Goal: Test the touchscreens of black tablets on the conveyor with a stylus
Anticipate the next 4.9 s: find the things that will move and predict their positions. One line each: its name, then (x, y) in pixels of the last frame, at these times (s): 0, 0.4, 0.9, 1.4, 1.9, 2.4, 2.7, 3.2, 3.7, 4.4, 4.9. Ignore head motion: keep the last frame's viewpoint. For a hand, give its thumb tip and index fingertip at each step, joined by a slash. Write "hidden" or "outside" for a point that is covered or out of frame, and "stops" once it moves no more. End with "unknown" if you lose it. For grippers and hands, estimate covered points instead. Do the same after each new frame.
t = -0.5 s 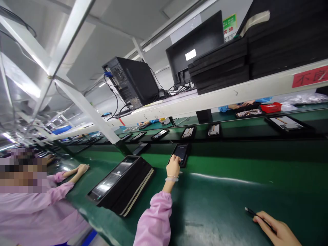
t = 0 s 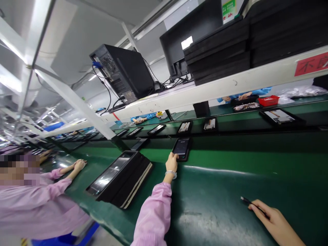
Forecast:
black tablet in a black tray: (181, 148) (184, 149) (187, 195) (182, 211) (231, 202) (233, 201) (232, 202) (234, 212) (233, 213) (235, 213) (233, 203)
black stylus-like cable plug: (248, 202) (247, 201) (251, 200) (255, 205) (271, 196) (272, 198) (278, 195) (279, 211) (277, 211) (276, 212) (264, 189)
left hand: (178, 159)/(178, 158) (182, 160)/(181, 159) (170, 229)/(178, 222) (158, 217)/(159, 211) (204, 188)/(202, 178) (201, 180)/(205, 181) (206, 180)/(216, 185) (206, 182)/(210, 181) (205, 182)/(209, 181) (209, 183)/(213, 183) (208, 182)/(214, 183)
right hand: (251, 207)/(250, 213) (250, 207)/(250, 214) (253, 208)/(252, 210) (262, 211)/(257, 213) (272, 200)/(267, 208) (275, 202)/(268, 206) (282, 196)/(272, 195) (280, 208)/(293, 225) (278, 210)/(292, 227) (275, 208)/(280, 222) (268, 215)/(254, 203)

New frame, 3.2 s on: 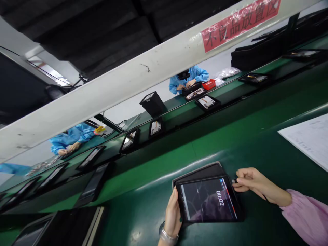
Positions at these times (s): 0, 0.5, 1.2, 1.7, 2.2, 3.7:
black tablet in a black tray: (208, 200) (208, 201) (210, 201) (207, 191) (206, 191) (210, 192)
black stylus-like cable plug: (235, 181) (234, 182) (234, 183) (222, 167) (222, 167) (231, 172)
left hand: (177, 188)/(181, 183) (177, 188)/(181, 183) (181, 186)/(185, 182) (180, 185)/(186, 182) (180, 184)/(186, 180) (223, 209)/(228, 197)
right hand: (235, 179)/(246, 184) (235, 181)/(246, 186) (232, 180)/(239, 187) (230, 190)/(220, 183) (231, 190)/(220, 183) (236, 169)/(230, 169)

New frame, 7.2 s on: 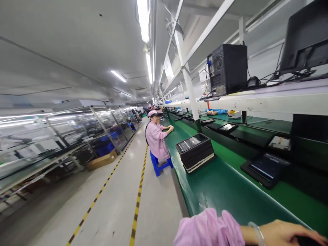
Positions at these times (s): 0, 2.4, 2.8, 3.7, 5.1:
black tablet on a foam pad: (266, 168) hidden outside outside outside

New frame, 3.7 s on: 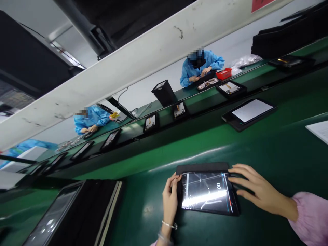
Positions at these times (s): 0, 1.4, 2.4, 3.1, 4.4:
black tablet on a foam pad: (207, 192) (207, 191) (206, 189) (205, 189) (208, 171)
left hand: (176, 179)/(180, 178) (219, 212)/(222, 197) (224, 195)/(223, 181) (209, 216)/(203, 163) (208, 190)/(189, 162)
right hand: (235, 190)/(226, 180) (236, 177)/(237, 182) (236, 176)/(236, 181) (236, 177)/(234, 177) unknown

